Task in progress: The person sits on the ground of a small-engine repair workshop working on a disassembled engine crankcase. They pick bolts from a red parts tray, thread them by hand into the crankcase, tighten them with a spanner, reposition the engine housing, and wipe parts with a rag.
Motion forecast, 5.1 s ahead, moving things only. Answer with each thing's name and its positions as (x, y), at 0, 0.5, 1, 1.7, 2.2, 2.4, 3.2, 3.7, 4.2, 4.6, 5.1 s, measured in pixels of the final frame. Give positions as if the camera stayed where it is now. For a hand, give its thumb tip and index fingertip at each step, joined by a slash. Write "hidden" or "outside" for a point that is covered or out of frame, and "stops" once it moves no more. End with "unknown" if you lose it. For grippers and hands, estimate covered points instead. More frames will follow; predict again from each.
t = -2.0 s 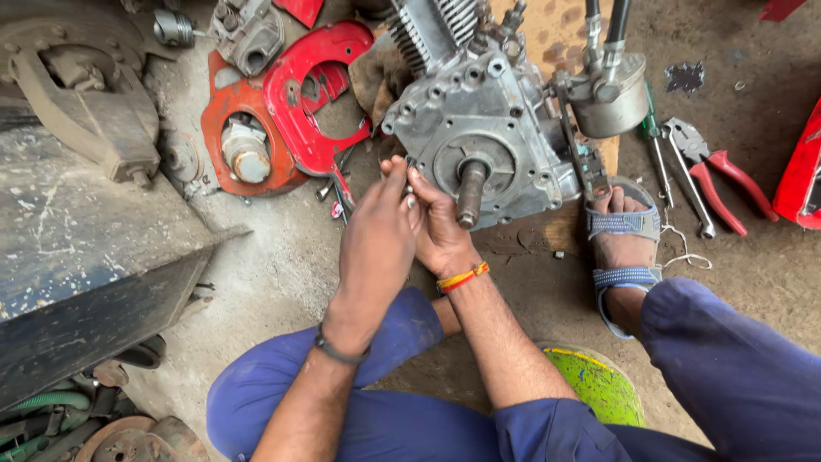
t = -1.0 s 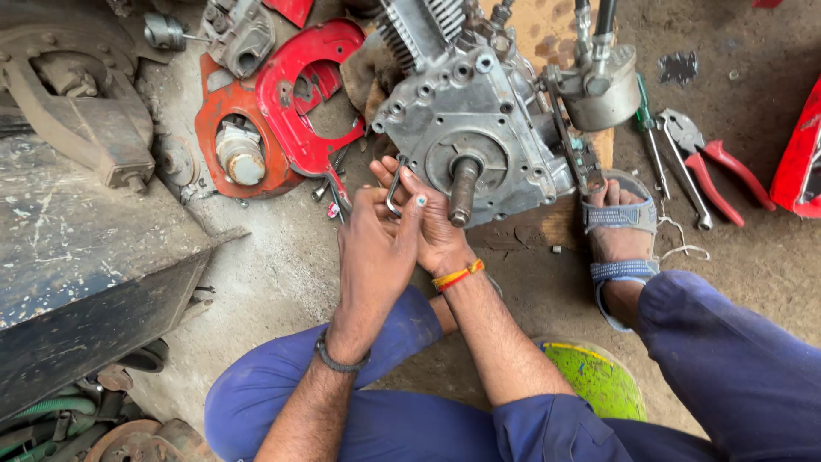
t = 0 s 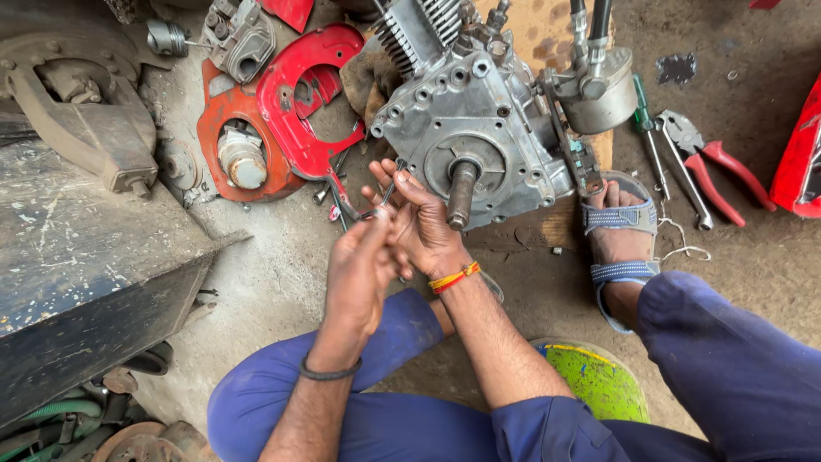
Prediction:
L-shaped metal hex key: (386, 195) (393, 187) (393, 182) (392, 184) (393, 184) (396, 176) (393, 188) (395, 179) (389, 192) (392, 184) (390, 183)
left hand: (379, 212)/(392, 218) (371, 192)/(411, 191) (379, 191)/(411, 186) (388, 193)/(384, 159) (370, 177)/(391, 181) (388, 180)/(387, 207) (415, 198)/(426, 186) (390, 208)/(384, 178) (369, 193)/(377, 229) (377, 194)/(377, 216) (386, 191)/(383, 224)
right hand: (401, 177)/(386, 166) (409, 177)/(389, 166) (416, 172)/(396, 171) (421, 170)/(404, 167) (419, 171)/(392, 172) (421, 171)/(393, 171) (423, 171)/(392, 170) (418, 173)/(399, 172) (407, 174)/(391, 167) stops

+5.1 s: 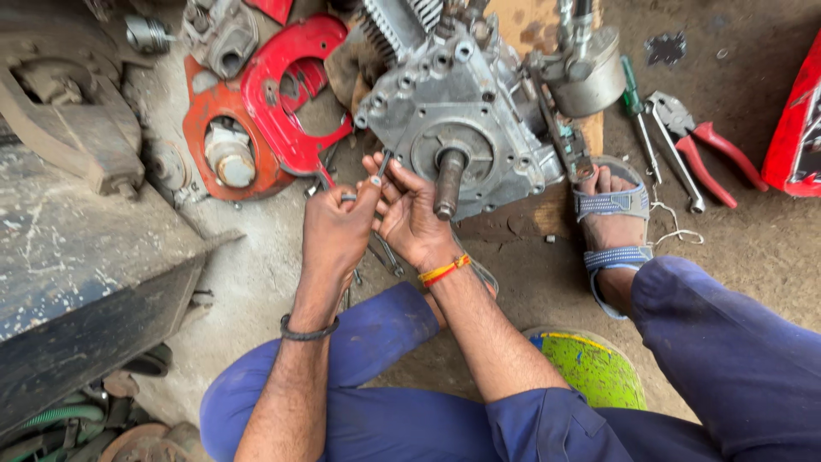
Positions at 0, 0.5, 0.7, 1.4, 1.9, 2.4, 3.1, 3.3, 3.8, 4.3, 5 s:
L-shaped metal hex key: (378, 173) (373, 183) (366, 183) (356, 225) (373, 224) (384, 211) (410, 178) (409, 190) (410, 188) (408, 190) (410, 182)
left hand: (375, 181)/(372, 215) (373, 198)/(370, 187) (356, 200)/(359, 191) (331, 216)/(336, 213) (367, 187)/(375, 191) (375, 187)/(385, 190) (395, 172)/(412, 171) (395, 174)/(410, 179) (397, 173)/(410, 177) (395, 174)/(409, 178) (387, 152)/(407, 167)
right hand: (395, 166)/(379, 159) (391, 167)/(374, 163) (388, 167)/(370, 165) (398, 196)/(367, 214) (374, 215)/(364, 215) (405, 257)/(376, 226) (402, 250)/(397, 241) (408, 246)/(403, 238) (421, 236)/(416, 229) (424, 235)/(424, 233) (454, 236)/(457, 246)

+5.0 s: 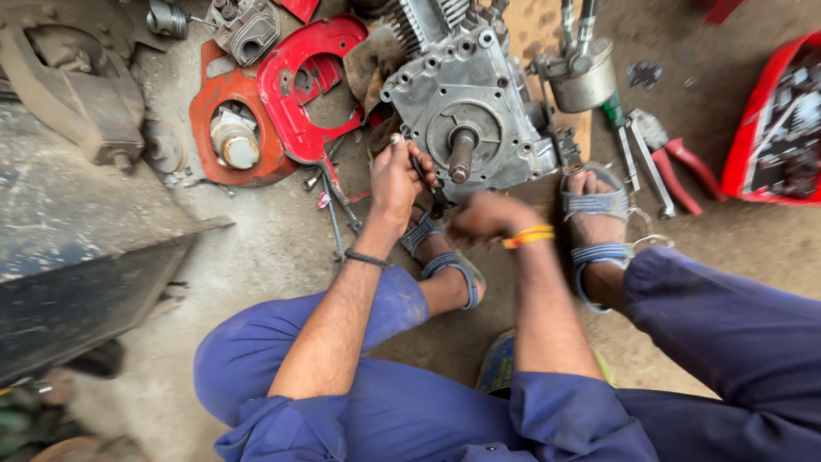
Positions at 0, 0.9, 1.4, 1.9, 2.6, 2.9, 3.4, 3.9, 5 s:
L-shaped metal hex key: (417, 167) (411, 151) (408, 142) (418, 165) (424, 158) (416, 170) (406, 137) (408, 133) (499, 149)
left hand: (399, 136)/(416, 153) (417, 176)/(406, 145) (402, 138)/(401, 150) (398, 138)/(416, 149) (405, 133)/(423, 142) (402, 136)/(417, 149) (438, 163)/(419, 156) (426, 159)/(412, 149) (498, 154)/(495, 177)
right hand: (451, 226)/(452, 237) (459, 151)/(478, 125) (458, 149)/(475, 124) (454, 149)/(471, 125) (458, 156)/(469, 125) (459, 160)/(471, 124) (453, 158)/(473, 125) (456, 155)/(475, 124) (523, 136)/(528, 122)

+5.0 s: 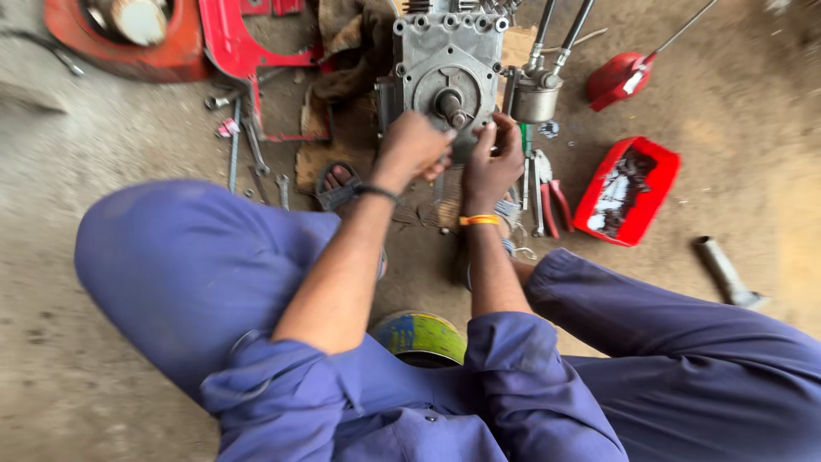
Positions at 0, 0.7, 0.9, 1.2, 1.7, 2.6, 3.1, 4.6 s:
L-shaped metal hex key: (457, 131) (522, 127) (525, 136) (529, 150) (519, 80) (535, 70) (552, 72) (532, 61)
left hand: (454, 134)/(445, 155) (412, 48)/(369, 56) (410, 46)/(363, 54) (416, 65)/(371, 66) (418, 63)/(375, 67) (417, 57)/(379, 62) (418, 58)/(385, 65) (414, 59)/(388, 66)
right hand: (486, 123)/(489, 116) (524, 130)/(516, 139) (519, 140)/(525, 147) (512, 142)/(516, 140) (527, 87)/(526, 81) (537, 68)/(546, 76) (551, 71)/(566, 91) (534, 61)/(544, 76)

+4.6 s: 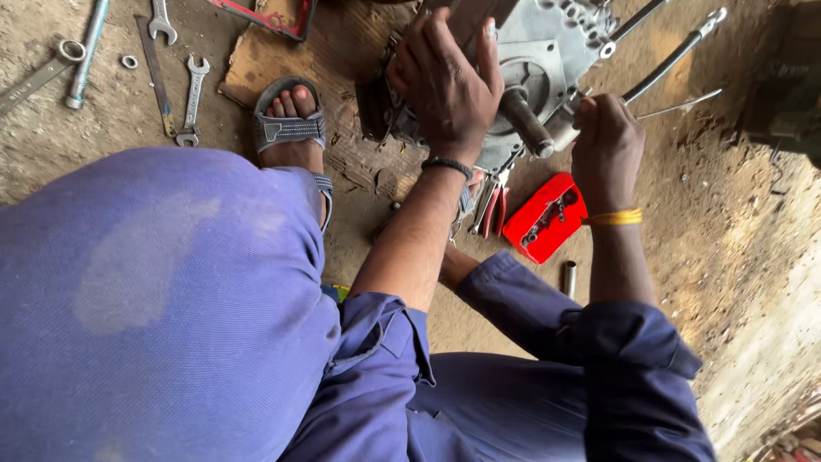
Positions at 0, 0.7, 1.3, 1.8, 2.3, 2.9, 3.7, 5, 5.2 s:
L-shaped metal hex key: (584, 96) (577, 101) (584, 105) (573, 105) hidden hidden (509, 43) hidden hidden
left hand: (488, 25)/(446, 8) (490, 23)/(447, 10) (490, 29)/(447, 13) (475, 56)/(435, 50) (469, 53)/(420, 44) (472, 30)/(441, 10) (477, 23)/(441, 10) (476, 28)/(443, 16) (468, 19)/(435, 5)
right hand: (588, 99)/(583, 115) (578, 109)/(591, 105) (584, 100)/(629, 106) (581, 109)/(615, 124) (598, 112)/(600, 115) (582, 83)/(575, 93) (534, 40)/(529, 36) (532, 37)/(544, 30) (504, 44)/(532, 44)

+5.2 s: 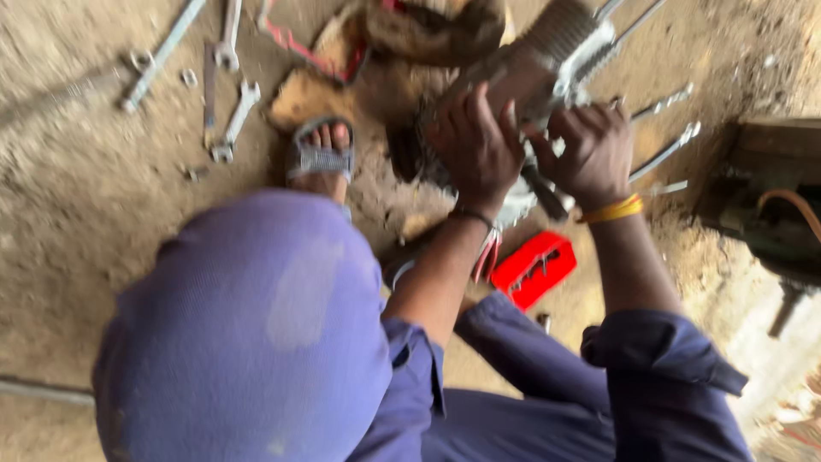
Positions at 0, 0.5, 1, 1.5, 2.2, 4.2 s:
left hand: (506, 101)/(479, 84) (500, 107)/(476, 89) (504, 113)/(476, 94) (498, 110)/(475, 91) (488, 117)/(464, 104) (490, 111)/(469, 94)
right hand: (529, 124)/(552, 128) (526, 131)/(561, 134) (531, 133)/(558, 136) (571, 127)/(561, 135) (550, 215)/(537, 219) (563, 182)/(594, 182)

